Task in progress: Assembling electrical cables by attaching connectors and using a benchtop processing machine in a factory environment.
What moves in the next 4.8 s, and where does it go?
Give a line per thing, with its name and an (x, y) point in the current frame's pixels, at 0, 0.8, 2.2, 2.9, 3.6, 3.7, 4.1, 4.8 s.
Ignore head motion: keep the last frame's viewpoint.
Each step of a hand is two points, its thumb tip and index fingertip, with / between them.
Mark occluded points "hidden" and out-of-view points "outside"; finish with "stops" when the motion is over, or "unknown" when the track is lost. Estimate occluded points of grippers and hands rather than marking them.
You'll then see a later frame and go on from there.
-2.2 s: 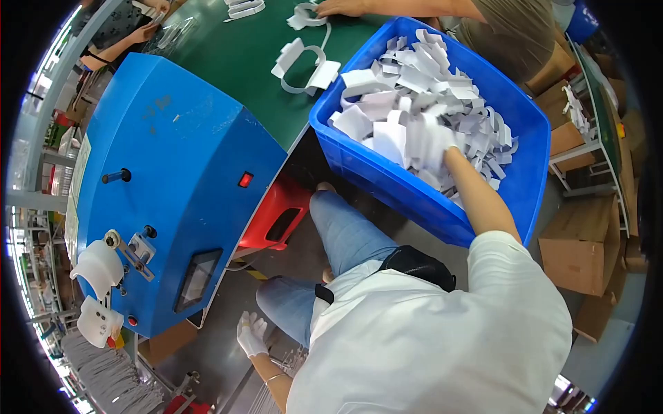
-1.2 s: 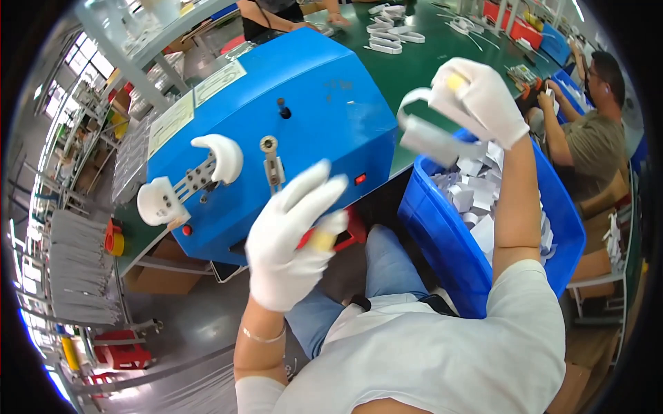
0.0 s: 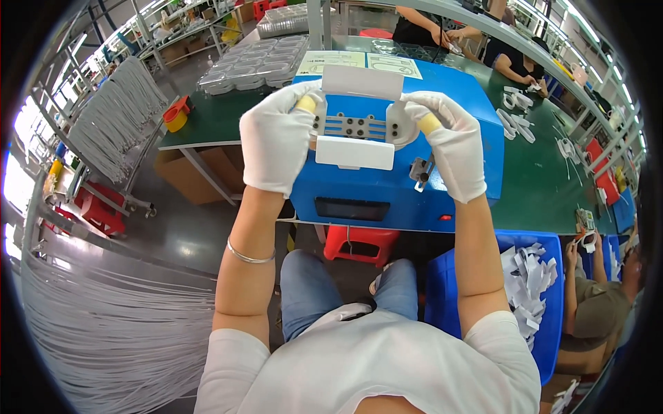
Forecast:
white cable: hidden hidden (361, 260) (414, 271) (444, 246) (452, 246) (467, 239) (486, 274)
left hand: (314, 91)/(318, 85) (313, 183)/(307, 175) (154, 248)/(174, 255) (294, 158)/(303, 165) (305, 132)/(303, 132) (307, 132)/(303, 131) (302, 177)/(303, 174) (338, 290)/(349, 284)
right hand: (411, 108)/(404, 99) (415, 90)/(413, 65) (514, 220)/(505, 212) (461, 219)/(462, 225) (508, 185)/(504, 190) (518, 180)/(514, 185) (505, 136)/(505, 140) (530, 169)/(527, 175)

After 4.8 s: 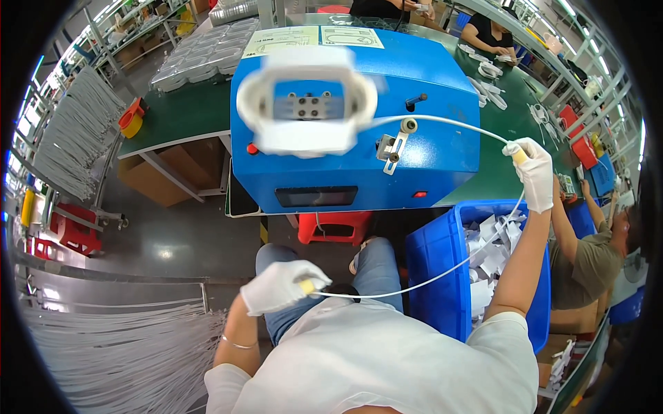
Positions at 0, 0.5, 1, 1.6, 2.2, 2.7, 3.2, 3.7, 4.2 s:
white cable: (471, 257) (440, 231) (428, 123) (365, 124) (366, 99) (313, 99) stops
left hand: (315, 288)/(326, 280) (341, 284)/(344, 271) (355, 281)/(363, 270) (309, 212)/(327, 190) (257, 69)/(272, 61) (283, 78)/(288, 64) (285, 85)/(288, 62) (284, 81)/(284, 65) (237, 94)/(239, 70)
right hand: (509, 142)/(507, 148) (478, 150)/(473, 158) (474, 154)/(471, 161) (448, 99)/(445, 97) (347, 37)/(332, 25) (339, 79)/(330, 63) (324, 73)/(312, 60) (326, 69)/(317, 60) (338, 54)/(327, 50)

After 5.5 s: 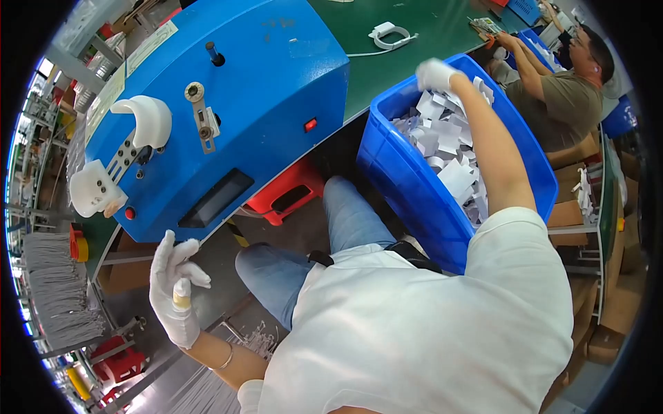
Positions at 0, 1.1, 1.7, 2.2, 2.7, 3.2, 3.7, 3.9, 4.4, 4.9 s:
white cardboard cable holder: hidden (133, 147) (125, 142) (140, 122) (106, 150) (104, 159) stops
white cable: hidden hidden hidden hidden outside (112, 356) (176, 275) (249, 263) (289, 249) (275, 185)
left hand: (186, 285)/(167, 236) (79, 197)/(69, 186) (83, 204)/(94, 196) (161, 183)/(173, 174) outside (222, 317)/(218, 297) outside (130, 386)/(144, 388) (97, 236)/(106, 230) (106, 201)/(109, 200)
right hand: (431, 87)/(426, 82) (183, 76)/(179, 61) (138, 88)/(138, 71) (112, 89)/(118, 79) (125, 104)/(100, 102) (123, 377)/(107, 331) (358, 64)/(308, 84) (377, 59)/(361, 51) (319, 113)/(321, 127) (340, 69)/(337, 78)

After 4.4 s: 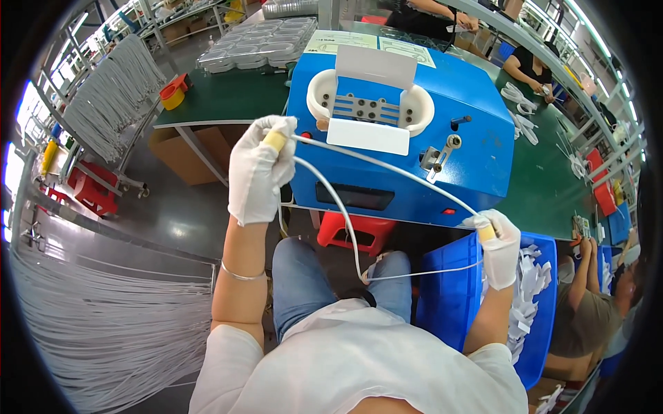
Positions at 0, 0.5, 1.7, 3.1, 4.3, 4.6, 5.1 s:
white cable: (414, 274) (433, 233) (484, 288) (404, 133) (374, 99) stops
left hand: (281, 120)/(289, 127) (308, 111)/(307, 112) (338, 266)/(343, 257) (377, 174)/(395, 158) (348, 75)/(354, 68) (342, 65)/(351, 49) (345, 77)/(348, 57)
right hand: (478, 215)/(469, 222) (503, 200)/(496, 203) (541, 182)/(537, 187) (473, 110)/(473, 107) (392, 71)/(387, 70) (382, 59)/(377, 66) (388, 71)/(380, 63)

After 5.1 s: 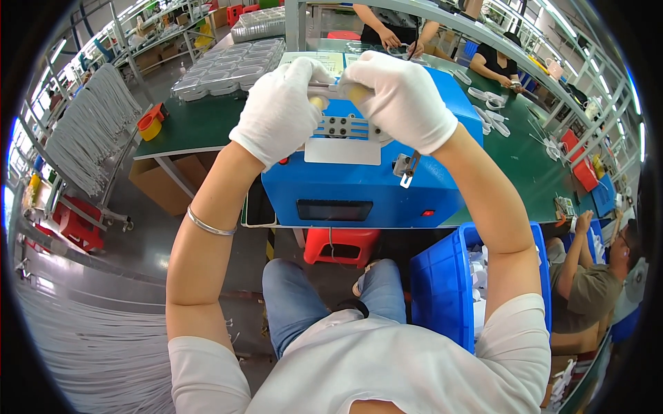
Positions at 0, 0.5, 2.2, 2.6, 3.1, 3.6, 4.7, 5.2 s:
white cardboard cable holder: (343, 122) (342, 123) (507, 186) (507, 186) (507, 186) (507, 186) hidden hidden
white cable: (344, 115) (345, 115) (502, 191) (502, 191) (502, 191) (502, 191) hidden hidden
white cardboard cable holder: hidden hidden hidden (492, 260) (464, 221) (393, 133) (336, 118) (335, 117)
left hand: (315, 98)/(317, 78) (315, 99)/(314, 87) (290, 235)/(276, 198) (302, 234)/(293, 198) (423, 241)/(405, 181) (366, 114)/(349, 78) (304, 159)/(314, 159) (312, 173)/(323, 170)
right hand: (355, 88)/(347, 81) (340, 87)/(340, 88) (502, 233)/(498, 222) (501, 260)/(499, 257) (487, 183)/(483, 183) (417, 125)/(421, 107) (383, 85)/(377, 73) (359, 86)/(362, 84)

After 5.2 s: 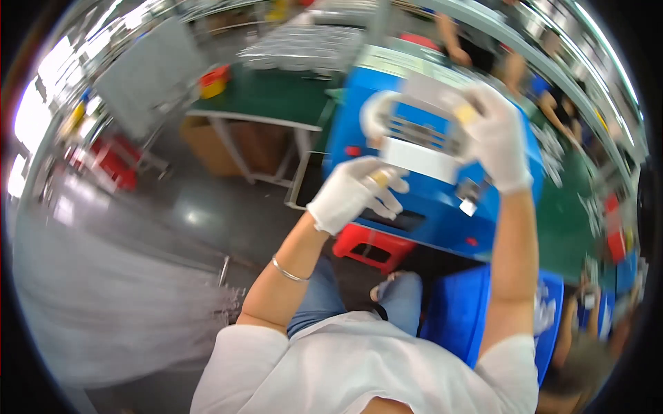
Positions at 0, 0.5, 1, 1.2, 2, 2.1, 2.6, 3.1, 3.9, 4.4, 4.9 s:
white cardboard cable holder: (427, 126) (442, 126) stops
white cable: hidden (72, 223) (242, 209) (349, 220) (478, 312) (459, 327) (434, 261) (450, 303) (488, 292) (494, 295) (491, 286)
left hand: (391, 174)/(400, 174) (76, 219)/(66, 225) (343, 243)/(351, 249) (411, 294)/(414, 281) (476, 255)/(479, 266) (418, 211)/(429, 212) (373, 126)/(371, 129) (385, 131)/(377, 127) (327, 228)/(335, 221) (391, 289)/(399, 280) (396, 311)/(403, 302)
right hand: (462, 106)/(463, 104) (502, 142)/(494, 112) (290, 257)/(272, 202) (387, 240)/(363, 214) (502, 271)/(503, 253) (501, 264)/(499, 259) (520, 233)/(514, 235) (554, 216)/(546, 219) (557, 186)/(550, 191) (564, 217)/(559, 225) (544, 223)/(540, 229)

